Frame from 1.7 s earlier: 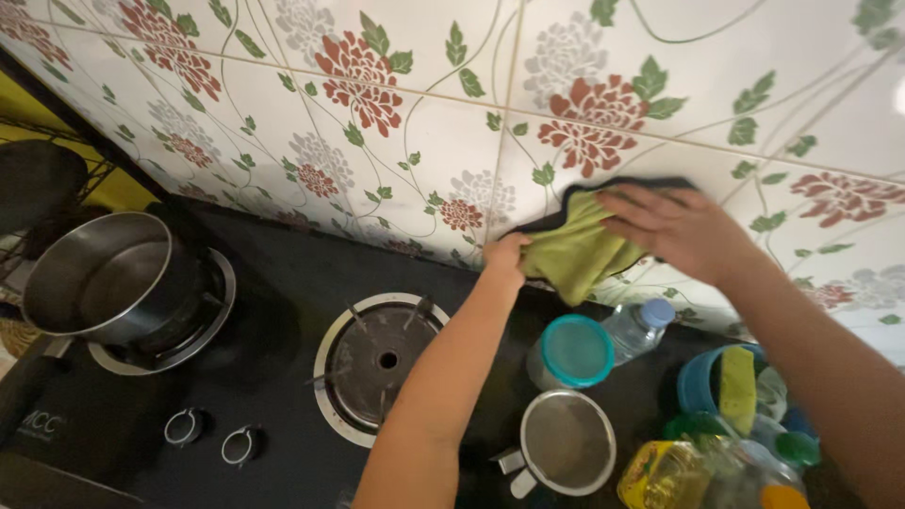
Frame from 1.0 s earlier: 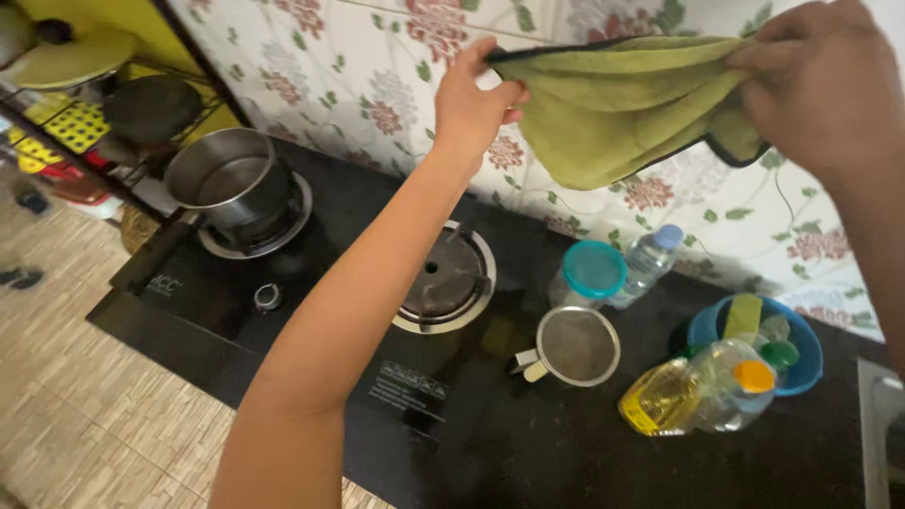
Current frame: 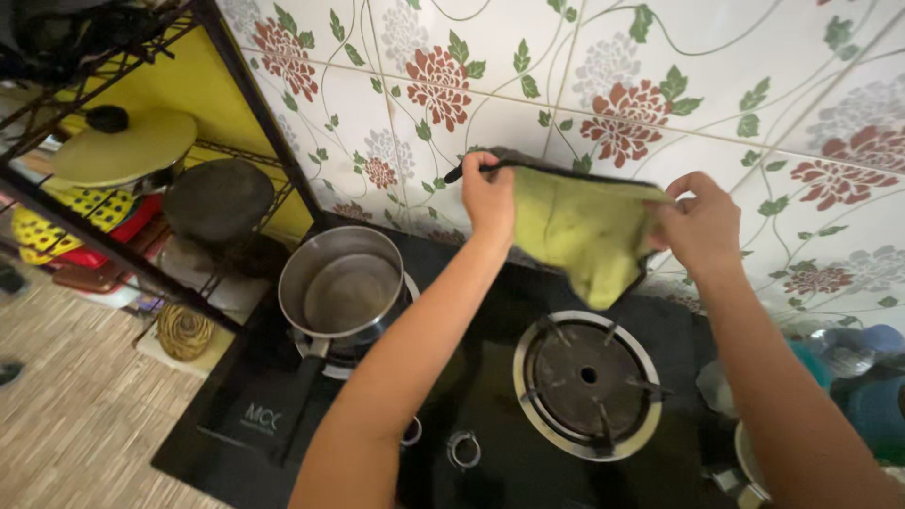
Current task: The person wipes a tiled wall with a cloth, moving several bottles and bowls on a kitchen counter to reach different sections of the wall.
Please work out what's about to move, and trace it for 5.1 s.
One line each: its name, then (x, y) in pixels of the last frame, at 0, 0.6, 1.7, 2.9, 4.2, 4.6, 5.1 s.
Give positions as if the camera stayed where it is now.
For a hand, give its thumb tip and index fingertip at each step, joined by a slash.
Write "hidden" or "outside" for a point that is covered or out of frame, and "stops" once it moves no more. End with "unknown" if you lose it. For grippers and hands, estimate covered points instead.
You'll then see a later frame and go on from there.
green and gray cleaning cloth: (583, 223) (515, 147) (373, 156) (514, 216) (531, 246) (557, 232) (682, 84)
left hand: (508, 169)/(495, 161) (456, 99)/(409, 82) (289, 123)/(261, 138) (436, 191)/(424, 209) (474, 235)/(456, 240) (504, 209)/(478, 196) (622, 93)/(603, 44)
right hand: (650, 208)/(662, 207) (553, 159)/(548, 129) (419, 181)/(394, 159) (570, 236)/(540, 208) (563, 244)/(542, 231) (601, 252)/(606, 237) (719, 97)/(829, 46)

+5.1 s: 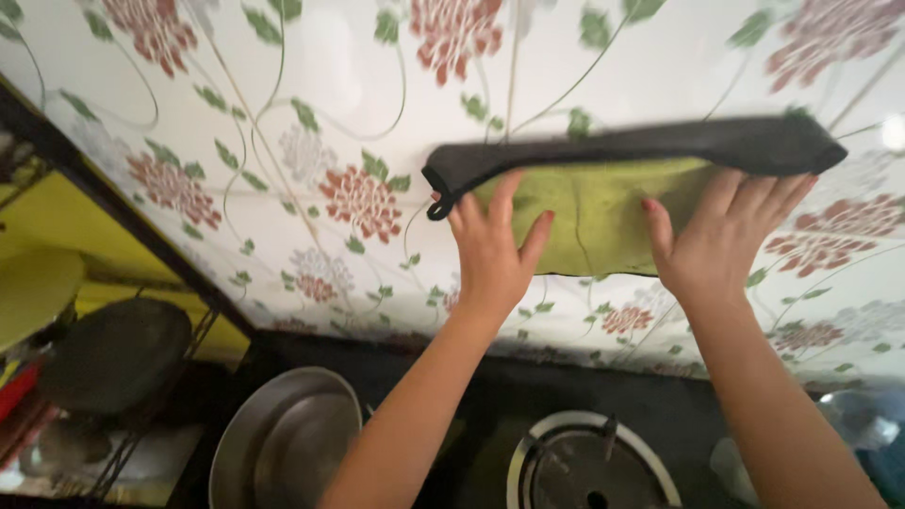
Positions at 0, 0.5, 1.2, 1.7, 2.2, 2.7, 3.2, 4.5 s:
green and gray cleaning cloth: (608, 201) (696, 54) (734, 30) (703, 218) (827, 124) (785, 226) outside outside
left hand: (548, 218)/(515, 176) (636, 53)/outside (663, 30)/outside (646, 220)/(612, 178) (748, 148)/(755, 43) (683, 239)/(715, 174) (795, 133)/outside (885, 200)/outside
right hand: (650, 204)/(745, 144) (761, 30)/outside (821, 24)/outside (738, 219)/(815, 184) (869, 112)/outside (818, 232)/outside outside outside

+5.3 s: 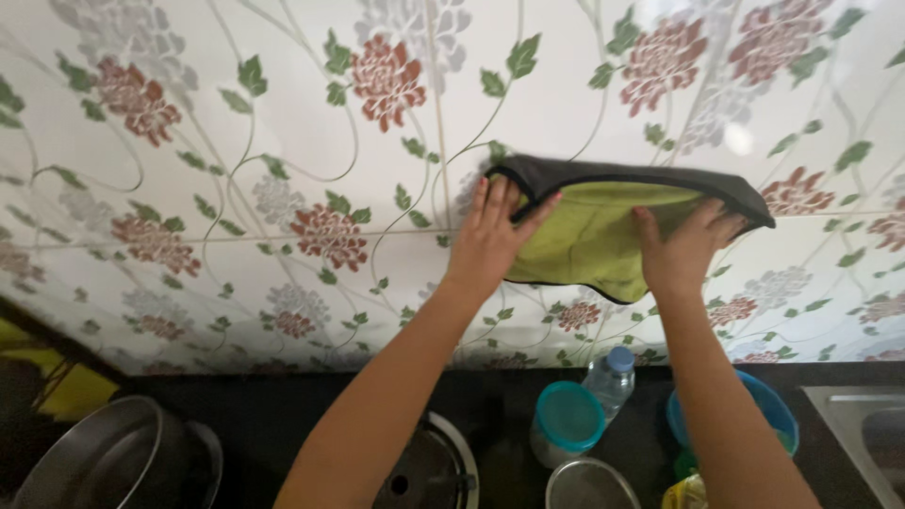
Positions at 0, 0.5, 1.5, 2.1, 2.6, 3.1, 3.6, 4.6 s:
green and gray cleaning cloth: (608, 226) (486, 276) (364, 361) (394, 393) (402, 298) (410, 298) (435, 295) (480, 319)
left hand: (502, 224)/(557, 192) (398, 282)/(440, 248) (273, 331)/(277, 324) (281, 374)/(280, 354) (307, 296)/(301, 296) (354, 298)/(338, 287) (364, 286)/(349, 290) (418, 311)/(418, 300)
right hand: (636, 217)/(720, 203) (509, 273)/(582, 256) (421, 340)/(423, 311) (466, 361)/(471, 336) (489, 258)/(487, 252) (462, 318)/(468, 296) (505, 288)/(511, 278) (539, 320)/(552, 315)

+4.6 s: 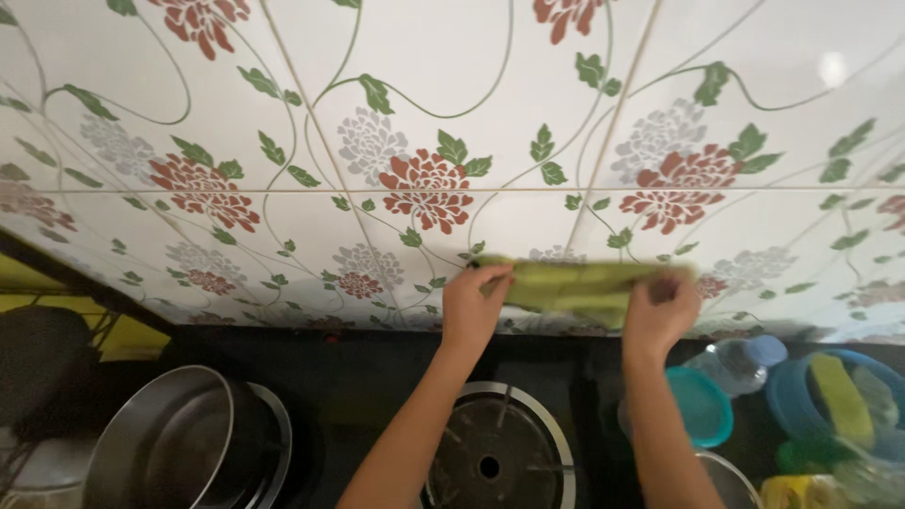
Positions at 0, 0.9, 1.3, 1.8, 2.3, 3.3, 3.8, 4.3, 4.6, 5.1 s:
green and gray cleaning cloth: (577, 287) (677, 282) (859, 243) (856, 301) outside outside outside outside outside (781, 280)
left hand: (510, 280)/(508, 267) (596, 272)/(599, 265) (756, 236)/(757, 227) (791, 285)/(790, 278) outside (826, 339)/(782, 300) outside/(874, 327) outside (872, 381)/(827, 330) (799, 422)/(772, 398)
right hand: (640, 287)/(658, 282) (743, 263)/(766, 271) outside outside outside (862, 273)/(889, 234) outside outside outside (747, 308)/(732, 289)

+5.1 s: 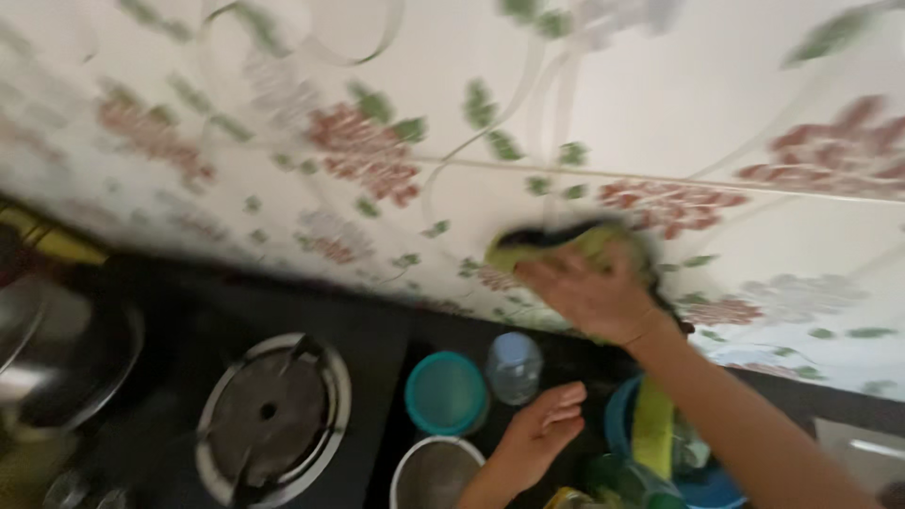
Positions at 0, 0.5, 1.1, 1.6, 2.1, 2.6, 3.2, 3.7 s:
green and gray cleaning cloth: (580, 264) (449, 264) (711, 286) (711, 222) outside outside outside (809, 328)
left hand: (569, 413)/(574, 387) (494, 471)/(507, 447) outside/(527, 496) outside outside outside outside outside
right hand: (547, 289)/(518, 265) (452, 278)/(412, 266) (707, 316)/(675, 280) (656, 240)/(680, 200) outside outside outside (871, 278)/outside

